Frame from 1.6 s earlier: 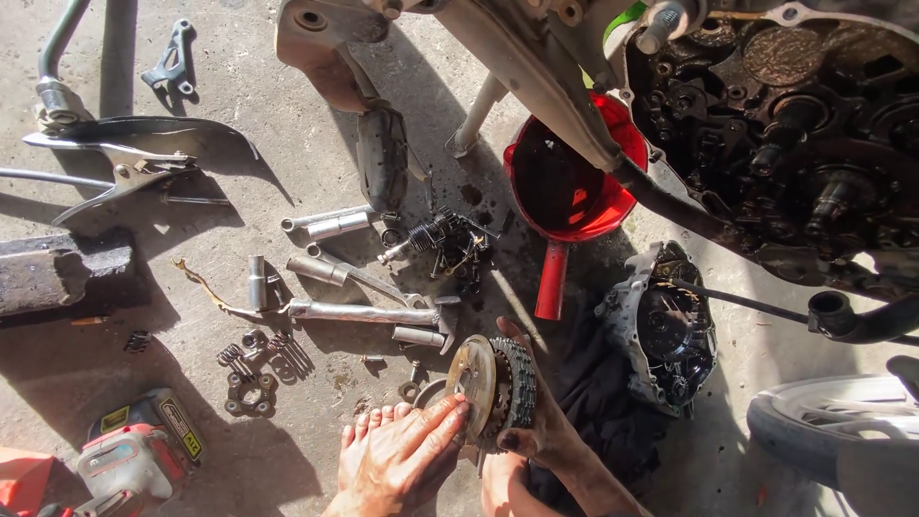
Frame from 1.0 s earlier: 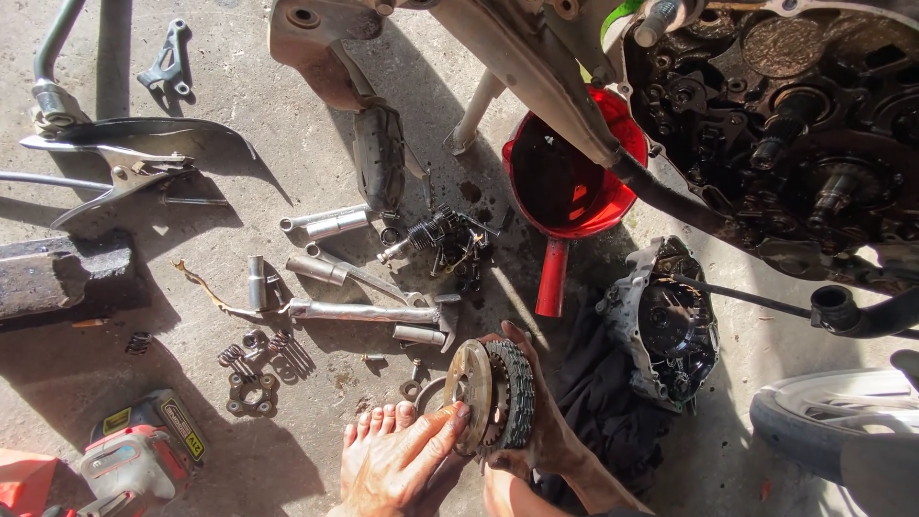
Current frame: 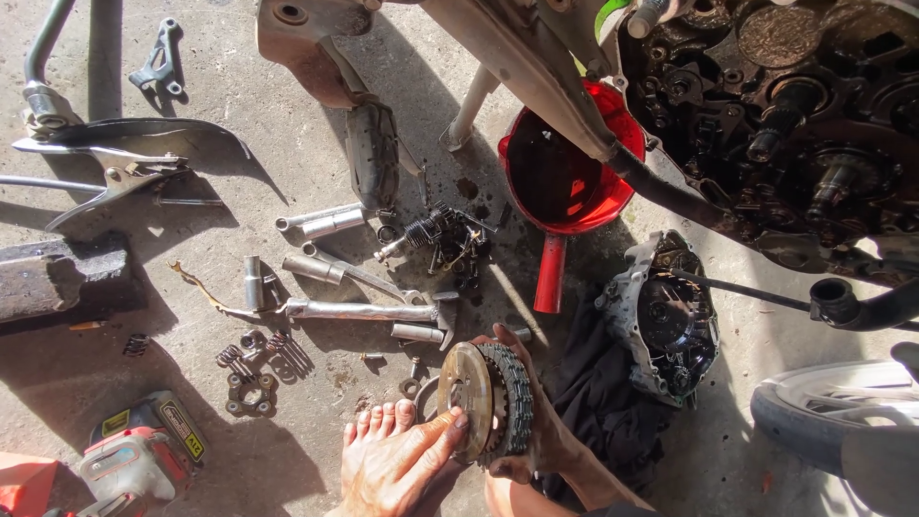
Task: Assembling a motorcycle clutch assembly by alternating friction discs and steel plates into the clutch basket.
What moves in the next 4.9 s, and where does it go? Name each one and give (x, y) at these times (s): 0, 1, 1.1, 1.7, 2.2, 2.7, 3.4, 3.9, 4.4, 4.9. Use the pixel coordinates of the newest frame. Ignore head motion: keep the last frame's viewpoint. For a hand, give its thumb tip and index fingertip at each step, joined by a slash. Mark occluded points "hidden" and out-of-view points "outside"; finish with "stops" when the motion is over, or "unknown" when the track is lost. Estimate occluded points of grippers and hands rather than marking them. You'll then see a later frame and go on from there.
round metal clutch pressure plate: (467, 401) (482, 421) (476, 421) (461, 419) (460, 422) (468, 417) (491, 397) (493, 393) (494, 395) (449, 376)
clutch hub with stacked friction discs: (508, 399) (521, 410) (517, 408) (492, 404) (490, 407) (508, 402) hidden hidden hidden (510, 379)
left hand: (457, 451)/(461, 417) (468, 497)/(456, 372) (472, 489)/(468, 370) (467, 489)/(460, 375) (466, 493)/(460, 372) (469, 488)/(457, 369) (505, 467)/(468, 354) (509, 462)/(469, 351) (482, 460)/(489, 361) (482, 438)/(421, 333)
right hand: (501, 477)/(502, 331) (522, 500)/(492, 344) outside/(486, 377) outside/(498, 464) outside/(485, 363) (512, 479)/(490, 333) (537, 335)/(461, 321) (538, 330)/(461, 318) (533, 331)/(457, 324) (557, 334)/(479, 308)

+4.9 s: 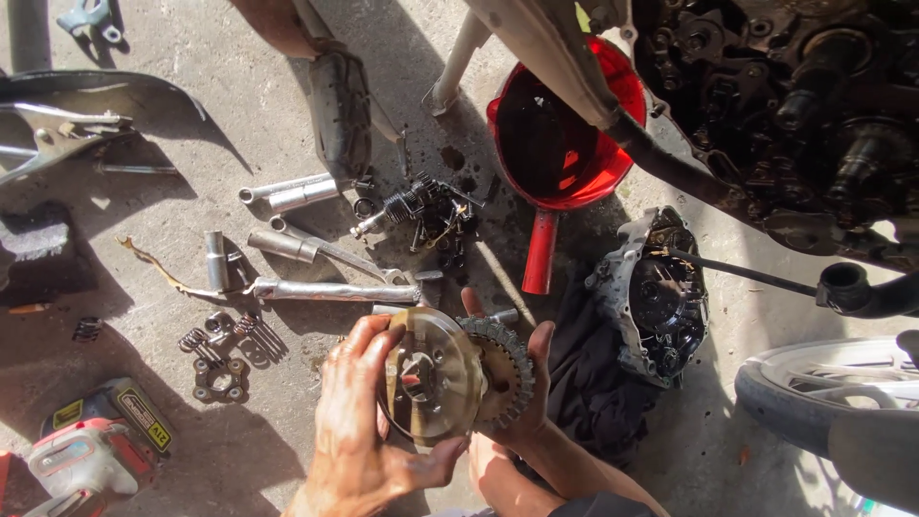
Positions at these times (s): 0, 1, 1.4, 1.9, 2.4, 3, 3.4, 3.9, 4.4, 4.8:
round metal clutch pressure plate: (428, 375) (484, 374) (481, 375) (478, 365) (487, 354) (520, 436) (524, 453) (532, 447) (541, 430) (553, 439)
clutch hub with stacked friction discs: (495, 373) hidden hidden hidden (507, 387) (536, 487) (548, 490) (588, 469) (557, 477) (598, 473)
left hand: (465, 442)/(397, 328) (499, 454)/(474, 335) (515, 431)/(470, 315) (500, 429)/(466, 310) (459, 409)/(458, 377) (480, 483)/(484, 452) (525, 460)/(541, 432) (448, 472)/(388, 398) (529, 441)/(527, 423) (433, 424)/(437, 374)
right hand: (547, 325)/(463, 295) (548, 323)/(469, 283) (550, 325)/(467, 285) (544, 317)/(461, 283) (586, 340)/(501, 313) (632, 418)/(551, 419) (630, 433)/(548, 430) (643, 414)/(559, 431) (617, 480)/(553, 423) (612, 383)/(556, 390)

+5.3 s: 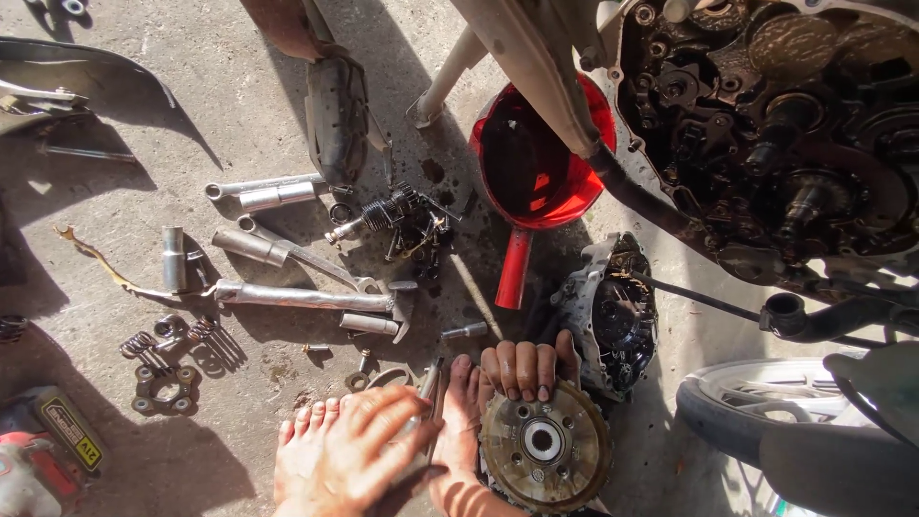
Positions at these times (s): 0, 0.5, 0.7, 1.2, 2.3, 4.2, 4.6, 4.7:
round metal clutch pressure plate: (543, 442) (529, 425) (524, 416) hidden hidden hidden hidden hidden
clutch hub with stacked friction discs: (559, 473) (553, 461) (551, 456) (427, 365) (407, 408) hidden (282, 453) (277, 456)
slotted clutch basket with ring gear: (623, 316) (623, 316) (623, 316) (623, 316) (623, 316) (623, 316) (631, 321) (660, 323)
left hand: (427, 461)/(433, 419) (559, 515)/(596, 480) (511, 481)/(471, 392) (388, 391)/(396, 359) (359, 414)/(368, 373) unknown
right hand: (456, 434)/(455, 395) (540, 460)/(504, 463) (544, 350)/(512, 384) (489, 357)/(477, 333) (443, 421)/(438, 390) (654, 343)/(663, 334) (666, 336)/(662, 345) (687, 343)/(680, 359)

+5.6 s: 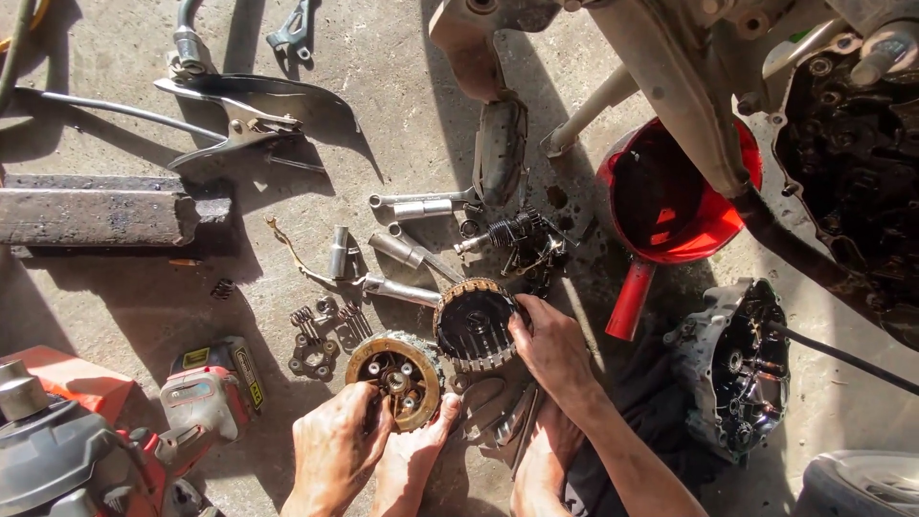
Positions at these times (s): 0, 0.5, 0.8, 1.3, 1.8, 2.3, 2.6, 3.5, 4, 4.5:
clutch hub with stacked friction discs: (395, 381) (476, 340) (480, 332) (480, 329) (481, 327) (472, 331) (470, 341) (481, 332) stops
slotted clutch basket with ring gear: (477, 325) (479, 296) (479, 296) (479, 296) (479, 296) (483, 300) (489, 311) (515, 312) (517, 311) (508, 310)
left hand: (388, 404)/(371, 409) (445, 361)/(448, 364) (457, 357)/(458, 356) (467, 352)/(459, 360) (465, 349)/(458, 359) (459, 350)/(449, 354) (452, 358)/(445, 354) (470, 345)/(463, 338) (464, 342)/(457, 334) (465, 337)/(459, 328)
right hand: (514, 317)/(517, 297) (542, 329)/(546, 300) (505, 352)/(519, 326) (505, 335)/(506, 314) (503, 332)/(508, 316) (487, 346)/(513, 299) (481, 365)/(517, 302) (504, 376)/(510, 306) (497, 380)/(524, 309) (506, 371)/(514, 312)

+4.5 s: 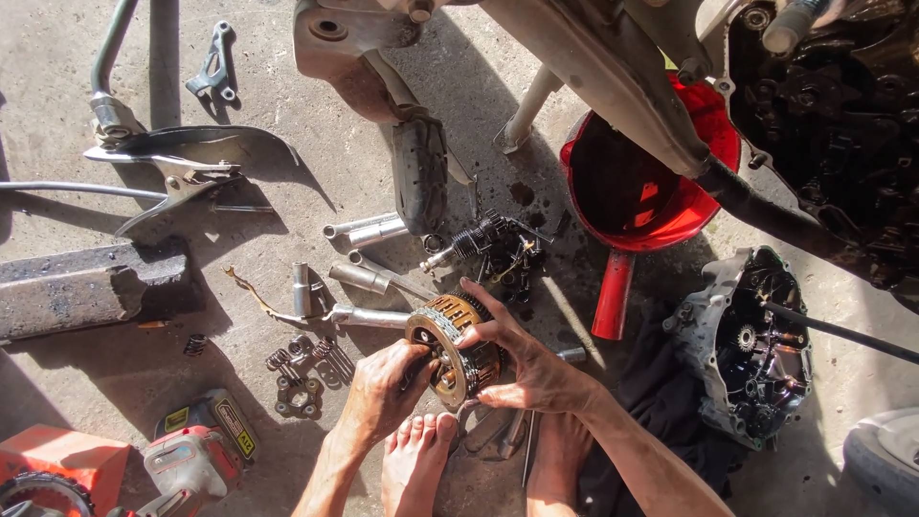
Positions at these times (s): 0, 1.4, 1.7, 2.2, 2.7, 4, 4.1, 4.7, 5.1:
clutch hub with stacked friction discs: (439, 356) (443, 359) (450, 362) (449, 358) (441, 358) (456, 354) (458, 353) (477, 368) (458, 344)
slotted clutch basket with ring gear: (462, 337) (465, 337) (466, 336) (470, 335) (463, 339) (473, 325) (476, 326) (483, 345) (468, 326)
left hand: (434, 365)/(427, 355) (430, 365)/(428, 358) (435, 367)/(430, 364) (440, 369)/(434, 363) (431, 376)/(426, 366) (443, 370)/(436, 363) (445, 369)/(438, 358) (449, 392)/(450, 384) (438, 355)/(432, 355)
right hand: (476, 399)/(464, 342) (479, 380)/(468, 338) (489, 383)/(474, 348) (482, 408)/(483, 349) (472, 401)/(480, 341) (482, 396)/(503, 369) (484, 393)/(511, 358) (479, 385)/(505, 316) (465, 369)/(489, 300)

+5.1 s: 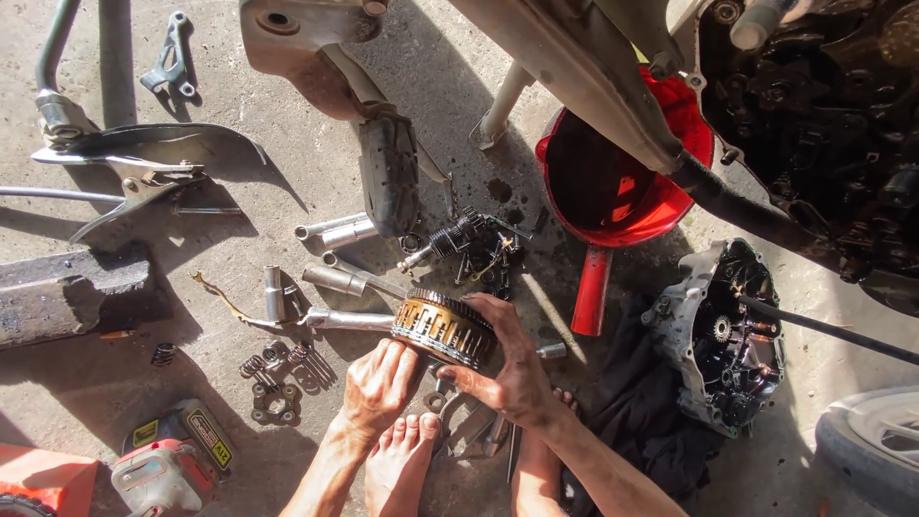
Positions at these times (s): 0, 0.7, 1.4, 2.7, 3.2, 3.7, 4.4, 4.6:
left hand: (417, 356)/(412, 356) (412, 354)/(415, 354) (411, 349)/(412, 346) (424, 345)/(419, 334) (422, 350)/(422, 344) stops
right hand: (445, 370)/(467, 299) (483, 362)/(470, 307) (459, 386)/(463, 298) (457, 351)/(467, 292) (458, 359)/(467, 301) (463, 369)/(457, 309) (460, 367)/(459, 315) (457, 353)/(461, 307)

